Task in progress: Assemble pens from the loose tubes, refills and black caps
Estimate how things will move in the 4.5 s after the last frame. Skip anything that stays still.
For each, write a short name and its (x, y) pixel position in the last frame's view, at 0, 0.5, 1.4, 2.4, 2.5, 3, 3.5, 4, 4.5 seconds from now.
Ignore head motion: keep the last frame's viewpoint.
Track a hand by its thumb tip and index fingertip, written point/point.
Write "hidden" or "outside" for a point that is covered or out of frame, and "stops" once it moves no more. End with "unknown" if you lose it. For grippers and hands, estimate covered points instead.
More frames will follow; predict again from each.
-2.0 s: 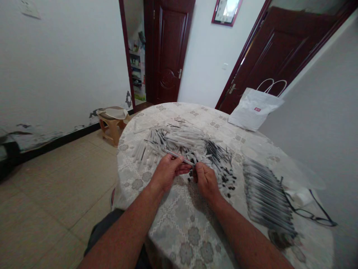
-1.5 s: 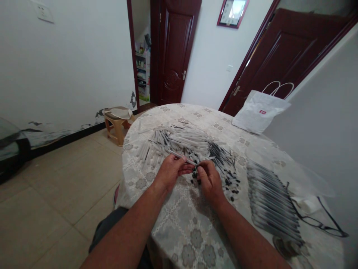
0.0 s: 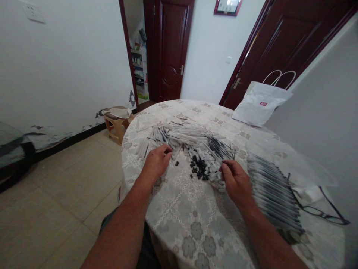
translucent pen tube: (213, 158) (220, 154) (210, 160) (206, 162) (206, 163) (205, 167) (203, 166) (208, 164) (207, 163)
translucent pen cap: hidden hidden (189, 150) (187, 150) (185, 154) (186, 156) (188, 156) (195, 152) (201, 155)
left hand: (171, 153)/(173, 153) (191, 159)/(196, 152) (187, 151)/(186, 149) (191, 161)/(190, 151) (189, 161)/(188, 151) (186, 151)/(185, 149) (188, 153)/(188, 153) (195, 149)/(195, 149) (204, 152)/(202, 150)
right hand: (223, 165)/(221, 163) (232, 164)/(230, 161) (221, 170)/(217, 167) (217, 172)/(215, 168) (217, 172)/(214, 169) (215, 174)/(212, 172) (212, 176)/(210, 172) (217, 172)/(213, 168) (210, 169)/(207, 168)

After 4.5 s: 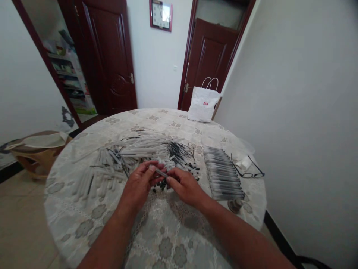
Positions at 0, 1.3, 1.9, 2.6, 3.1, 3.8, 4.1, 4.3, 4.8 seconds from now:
translucent pen tube: hidden hidden hidden (127, 164) (126, 167) (91, 172) (94, 170) (96, 168) (105, 169)
black pen refill: hidden hidden hidden hidden hidden (127, 179) (137, 172) (142, 173) (142, 174)
left hand: (156, 166)/(157, 163) (105, 161)/(108, 161) (90, 164)/(94, 163) (101, 164)/(107, 165) (116, 163)/(121, 166) (93, 162)/(96, 166) (96, 162)/(101, 166) (99, 162)/(105, 165) (109, 162)/(113, 165)
right hand: (168, 179)/(165, 180) (178, 168)/(177, 168) (142, 173)/(137, 172) (143, 160)/(145, 156) (140, 168)/(141, 165) (131, 183)/(136, 181) (142, 177)/(146, 178) (149, 181)/(152, 183) (151, 183)/(152, 183)

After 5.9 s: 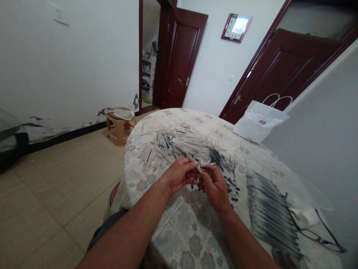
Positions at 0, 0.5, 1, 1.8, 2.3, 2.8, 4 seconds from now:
translucent pen tube: (195, 164) (178, 149) (176, 151) (188, 159) (189, 159) (190, 160) (193, 163)
left hand: (200, 164)/(198, 167) (178, 147)/(180, 148) (180, 147)/(178, 151) (193, 159)/(192, 160) (195, 160)/(193, 160) (197, 161)/(194, 161) (200, 164)/(197, 165)
right hand: (204, 173)/(203, 169) (198, 175)/(195, 173) (189, 179)/(188, 179) (204, 169)/(204, 166) (203, 170)/(203, 166) (204, 170)/(204, 166) (209, 169)/(205, 181)

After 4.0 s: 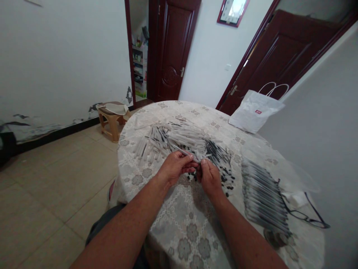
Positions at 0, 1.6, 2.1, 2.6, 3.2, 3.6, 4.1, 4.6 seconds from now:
translucent pen tube: (188, 155) (189, 155) (190, 153) (208, 155) (210, 158) (208, 160) stops
left hand: (195, 156)/(192, 157) (196, 155)/(192, 158) (196, 155)/(194, 159) (174, 154)/(176, 153) (187, 164)/(190, 163) (184, 160)/(188, 157) (189, 150)/(186, 144) (191, 154)/(190, 148)
right hand: (204, 161)/(201, 173) (202, 162)/(200, 172) (201, 160)/(201, 168) (219, 164)/(218, 164) (221, 168)/(218, 164) (219, 168)/(217, 165) (220, 170)/(217, 166) (217, 170)/(214, 166)

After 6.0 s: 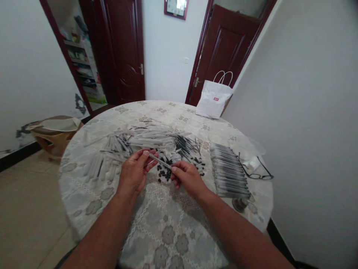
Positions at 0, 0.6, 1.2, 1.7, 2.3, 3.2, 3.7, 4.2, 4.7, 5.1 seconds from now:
translucent pen tube: (162, 162) (208, 151) (221, 147) hidden hidden hidden hidden hidden hidden hidden
translucent pen tube: hidden hidden hidden hidden hidden (141, 159) (99, 155) (103, 154) (114, 153) (117, 155)
black pen refill: hidden hidden hidden hidden hidden hidden (134, 160) (149, 160) (153, 160) (154, 163)
left hand: (150, 152)/(150, 150) (154, 156)/(154, 155) (146, 153)/(145, 152) (128, 149)/(127, 149) (111, 150)/(113, 150) (138, 152)/(140, 154) (91, 149)/(97, 152) (99, 148)/(103, 152) (118, 150)/(115, 152) (120, 150)/(116, 151)
right hand: (171, 168)/(170, 169) (216, 155)/(214, 156) (230, 151)/(228, 152) (198, 152)/(197, 152) (156, 151)/(158, 149) (152, 162)/(152, 162) (137, 166)/(142, 165) (157, 170)/(161, 170) (162, 168)/(163, 170) (162, 170)/(162, 171)

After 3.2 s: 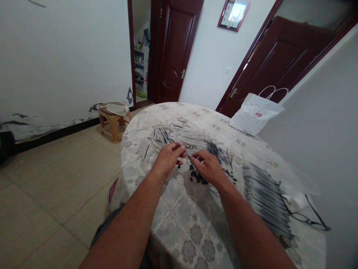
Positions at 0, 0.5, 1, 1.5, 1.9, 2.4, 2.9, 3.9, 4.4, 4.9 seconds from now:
translucent pen tube: (185, 152) (158, 139) (160, 139) (167, 141) (171, 143) (171, 142) (172, 144) (179, 148) (175, 147) (186, 153)
black pen refill: hidden (173, 152) (185, 156) (193, 157) (191, 160) (191, 159) (190, 157) hidden hidden hidden
left hand: (187, 146)/(186, 148) (155, 133)/(156, 136) (160, 134)/(160, 138) (172, 139)/(167, 140) (175, 140)/(169, 140) (174, 139)/(169, 140) (178, 142)/(174, 143) (181, 145)/(180, 146) (179, 144)/(176, 146) (190, 150)/(187, 151)
right hand: (193, 158)/(191, 158) (175, 157)/(178, 158) (192, 167)/(193, 169) (200, 167)/(199, 169) (199, 169)/(197, 170) (200, 168)/(198, 169) (201, 166)/(199, 166) (199, 169)/(197, 168) (192, 179)/(190, 178) (204, 159)/(204, 159)

